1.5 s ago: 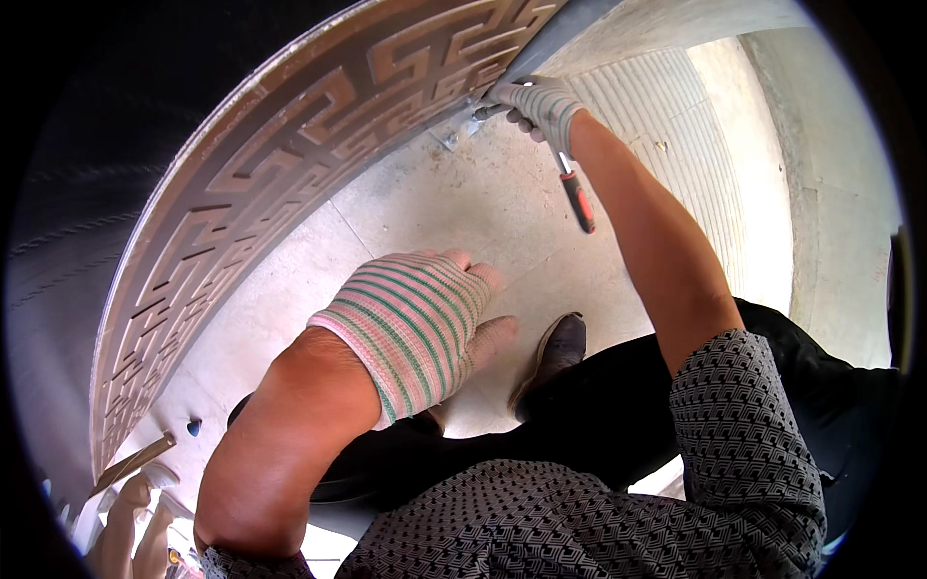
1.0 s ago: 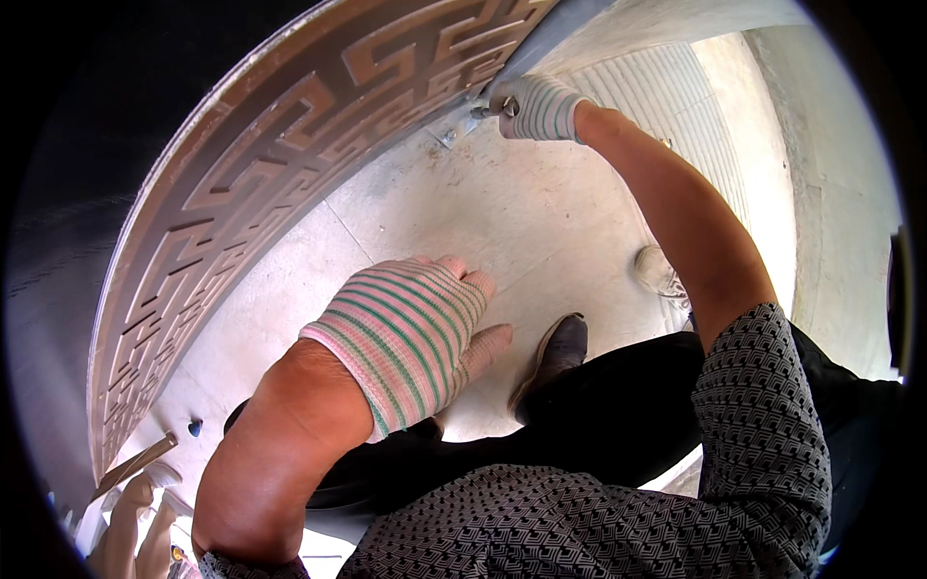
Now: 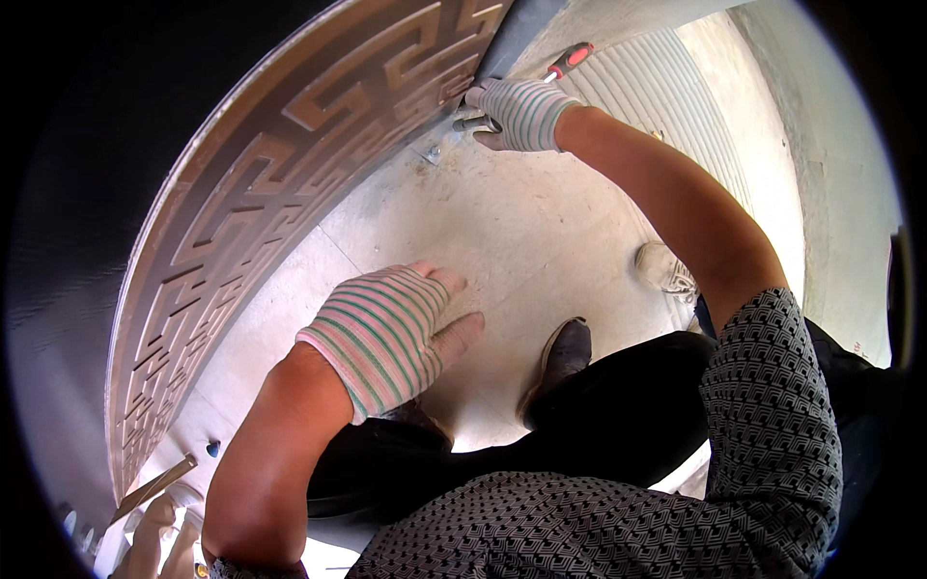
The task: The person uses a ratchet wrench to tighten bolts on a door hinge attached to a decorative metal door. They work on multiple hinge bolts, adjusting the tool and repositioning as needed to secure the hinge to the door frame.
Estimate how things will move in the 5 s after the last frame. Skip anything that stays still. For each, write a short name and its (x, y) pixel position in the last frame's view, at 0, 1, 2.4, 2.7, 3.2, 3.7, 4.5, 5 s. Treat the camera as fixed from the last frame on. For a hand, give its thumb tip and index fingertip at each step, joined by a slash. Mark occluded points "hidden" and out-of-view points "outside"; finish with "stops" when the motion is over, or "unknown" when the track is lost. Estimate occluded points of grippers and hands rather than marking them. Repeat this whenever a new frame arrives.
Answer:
ratchet wrench with red and black handle: (547, 80) (543, 84) (529, 104) (527, 119) (513, 100) (479, 177) (523, 135) (529, 107)
left hand: (468, 323)/(443, 284) (492, 107)/(488, 108) (486, 128)/(467, 109) (474, 126)/(452, 103) (498, 114)/(466, 104) (487, 130)/(478, 121) (505, 124)/(489, 112) (510, 124)/(486, 108)
right hand: (483, 134)/(476, 106) (502, 145)/(472, 99) (544, 103)/(555, 94) (538, 118)/(548, 111) (527, 113)/(530, 107) (496, 204)/(501, 210) (544, 156)/(543, 160) (543, 105)/(540, 108)

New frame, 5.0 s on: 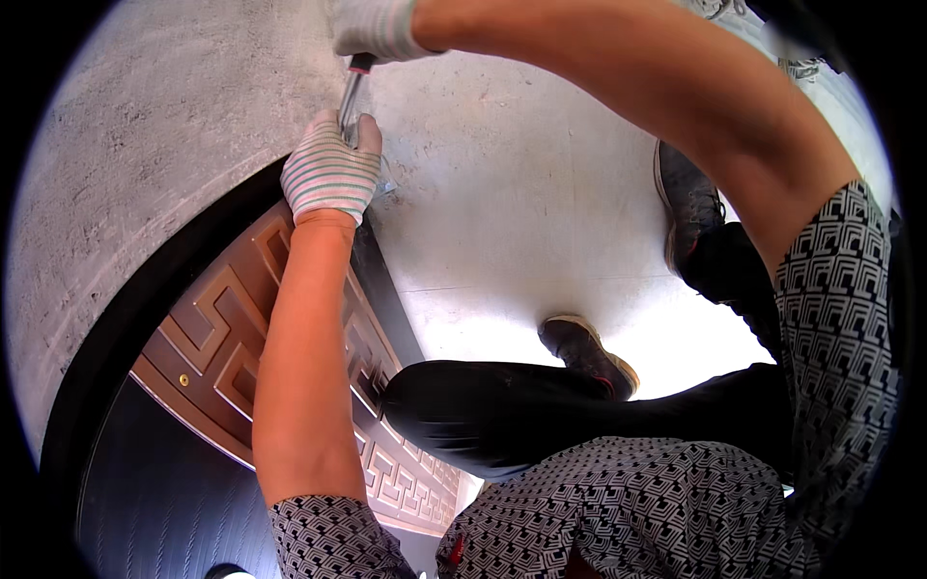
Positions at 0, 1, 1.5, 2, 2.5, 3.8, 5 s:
ratchet wrench with red and black handle: (355, 83) (377, 100) (343, 78) (421, 167) (383, 102) (386, 102) (343, 73)
left hand: (366, 122)/(341, 135) (362, 125)/(345, 133) (361, 116)/(339, 130) (374, 145)/(360, 147) (361, 124)/(343, 135) (362, 128)/(347, 138) (358, 109)/(337, 130)
right hand: (358, 63)/(364, 61) (420, 74)/(420, 69) (354, 48)/(357, 44) (471, 162)/(472, 152) (415, 67)/(420, 64) (423, 73)/(414, 71) (337, 40)/(342, 39)

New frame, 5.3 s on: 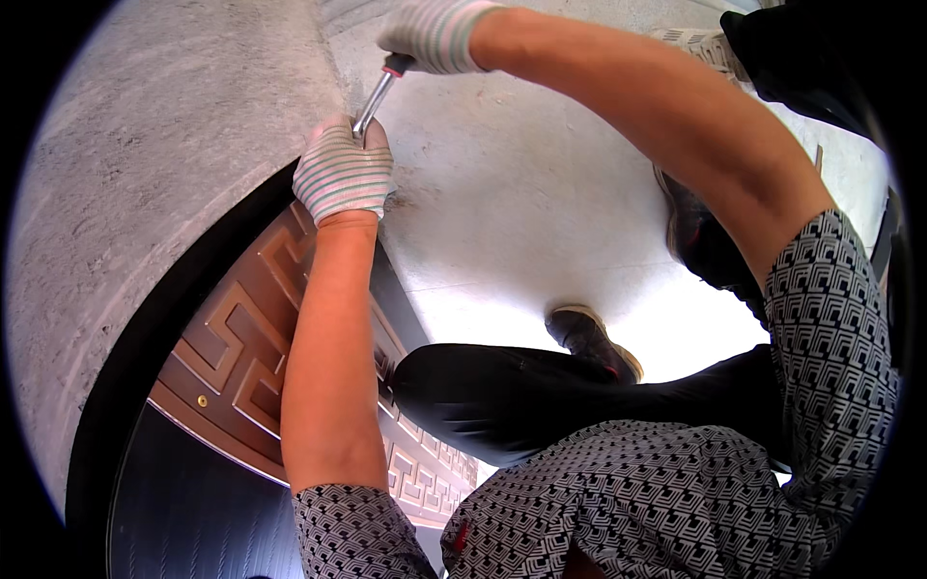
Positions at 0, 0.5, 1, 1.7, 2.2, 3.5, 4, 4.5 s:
ratchet wrench with red and black handle: (384, 84) (418, 130) (370, 89) (398, 98) (426, 147) (396, 122) (409, 123) (549, 198)
left hand: (370, 120)/(352, 135) (373, 132)/(359, 148) (368, 128)/(352, 141) (369, 131)/(352, 137) (374, 139)/(358, 149) (368, 147)/(354, 159) (368, 139)/(357, 148) (503, 219)/(481, 248)
right hand: (411, 60)/(410, 59) (465, 112)/(466, 108) (388, 49)/(380, 48) (422, 72)/(428, 70) (462, 133)/(473, 128) (429, 92)/(440, 92) (452, 103)/(453, 95) (587, 170)/(599, 161)

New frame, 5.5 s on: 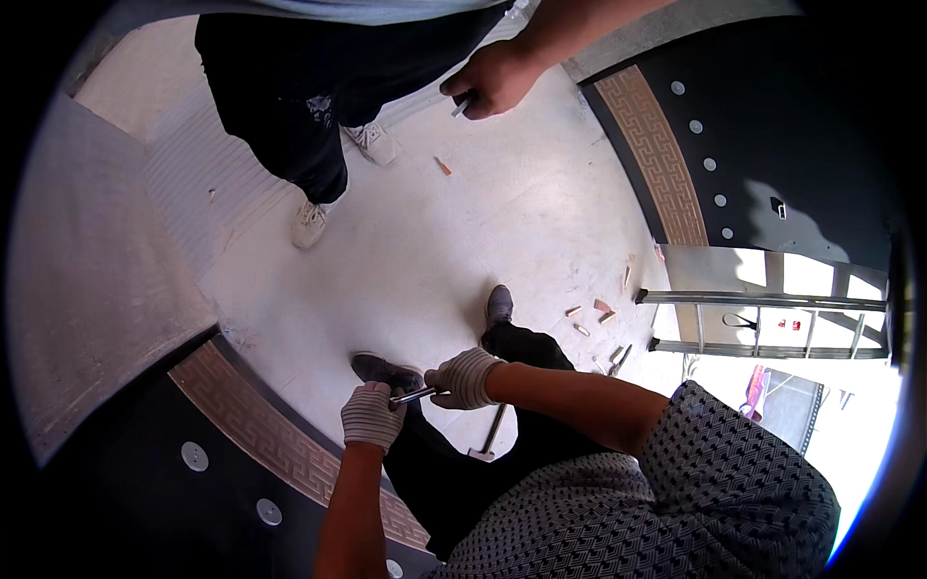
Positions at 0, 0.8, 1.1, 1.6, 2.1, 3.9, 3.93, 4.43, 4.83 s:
ratchet wrench with red and black handle: (424, 392) (623, 245) (636, 190) (634, 112) (640, 102) (583, 109) stops
left hand: (401, 394)/(386, 399) (602, 250)/(598, 237) (617, 186)/(613, 168) (597, 105)/(573, 91) (613, 46)/(602, 36) (557, 83)/(551, 83) (557, 83)/(552, 84) (580, 84)/(575, 88) (582, 93)/(580, 91)
right hand: (438, 399)/(442, 385) (645, 252)/(640, 254) (653, 193)/(649, 205) (643, 118)/(641, 129) (645, 107)/(644, 116) (583, 109)/(582, 116) (583, 110)/(582, 117) (587, 108)/(589, 114) (588, 111)/(590, 116)

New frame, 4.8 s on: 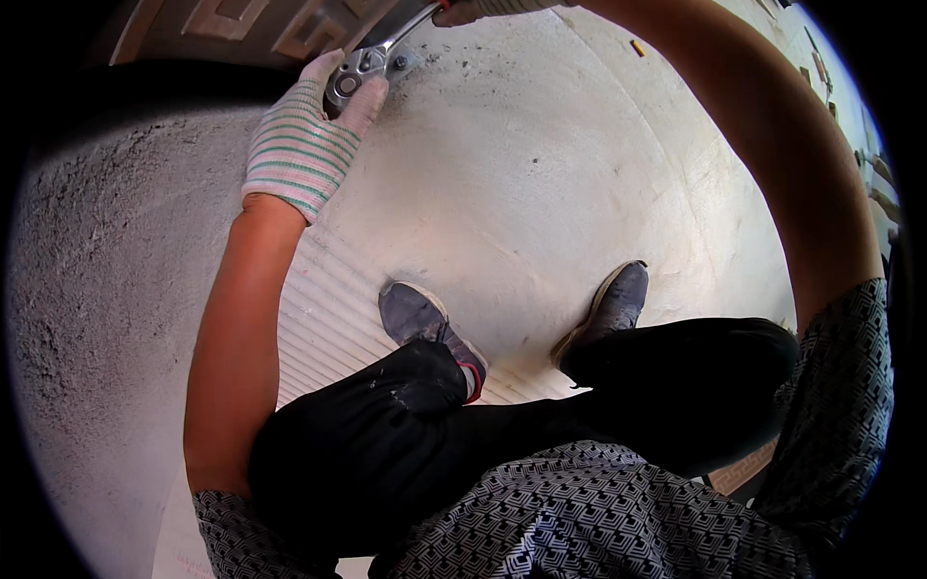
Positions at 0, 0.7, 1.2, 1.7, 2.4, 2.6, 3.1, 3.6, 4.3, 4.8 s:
ratchet wrench with red and black handle: (414, 22) (419, 49) (380, 173) (399, 35) (301, 194) (301, 196) (411, 128) (407, 21) (365, 182) (401, 28)
left hand: (385, 84)/(335, 67) (373, 98)/(308, 91) (344, 72)/(302, 97) (330, 74)/(318, 103) (375, 55)/(352, 102) (385, 69)/(352, 99) (344, 64)/(354, 94) (342, 59)/(359, 93) (351, 62)/(353, 94) (329, 66)/(352, 99)
right hand: (448, 22)/(453, 5) (450, 69)/(455, 54) (380, 200)/(400, 212) (442, 39)/(437, 21) (263, 220)/(271, 212) (262, 217)/(269, 217) (422, 170)/(442, 178) (449, 2)/(442, 2) (355, 226)/(364, 227) (434, 8)/(431, 7)

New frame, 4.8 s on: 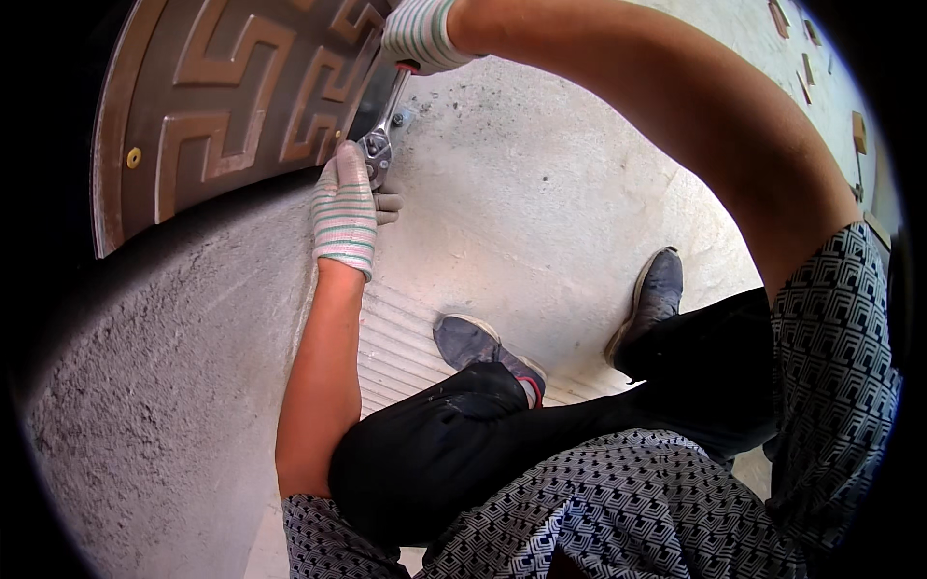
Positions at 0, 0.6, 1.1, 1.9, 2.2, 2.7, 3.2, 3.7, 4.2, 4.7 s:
ratchet wrench with red and black handle: (397, 87) (378, 243) (415, 91) (425, 216) (414, 92) (431, 217) (442, 169) (442, 157) (431, 211) (433, 131)
left hand: (343, 140)/(374, 159) (371, 128)/(374, 151) (340, 136)/(374, 153) (351, 139)/(373, 154) (335, 143)/(377, 153) (333, 137)/(375, 156) (353, 135)/(376, 163) (335, 136)/(372, 165) (347, 134)/(371, 159) (331, 140)/(371, 161)
right hand: (420, 59)/(418, 57) (367, 273)/(378, 279) (436, 73)/(443, 66) (433, 243)/(450, 243) (433, 71)/(437, 63) (433, 242)/(454, 245) (466, 182)/(485, 178) (463, 153)/(486, 160) (446, 235)/(458, 237) (456, 122)/(468, 114)

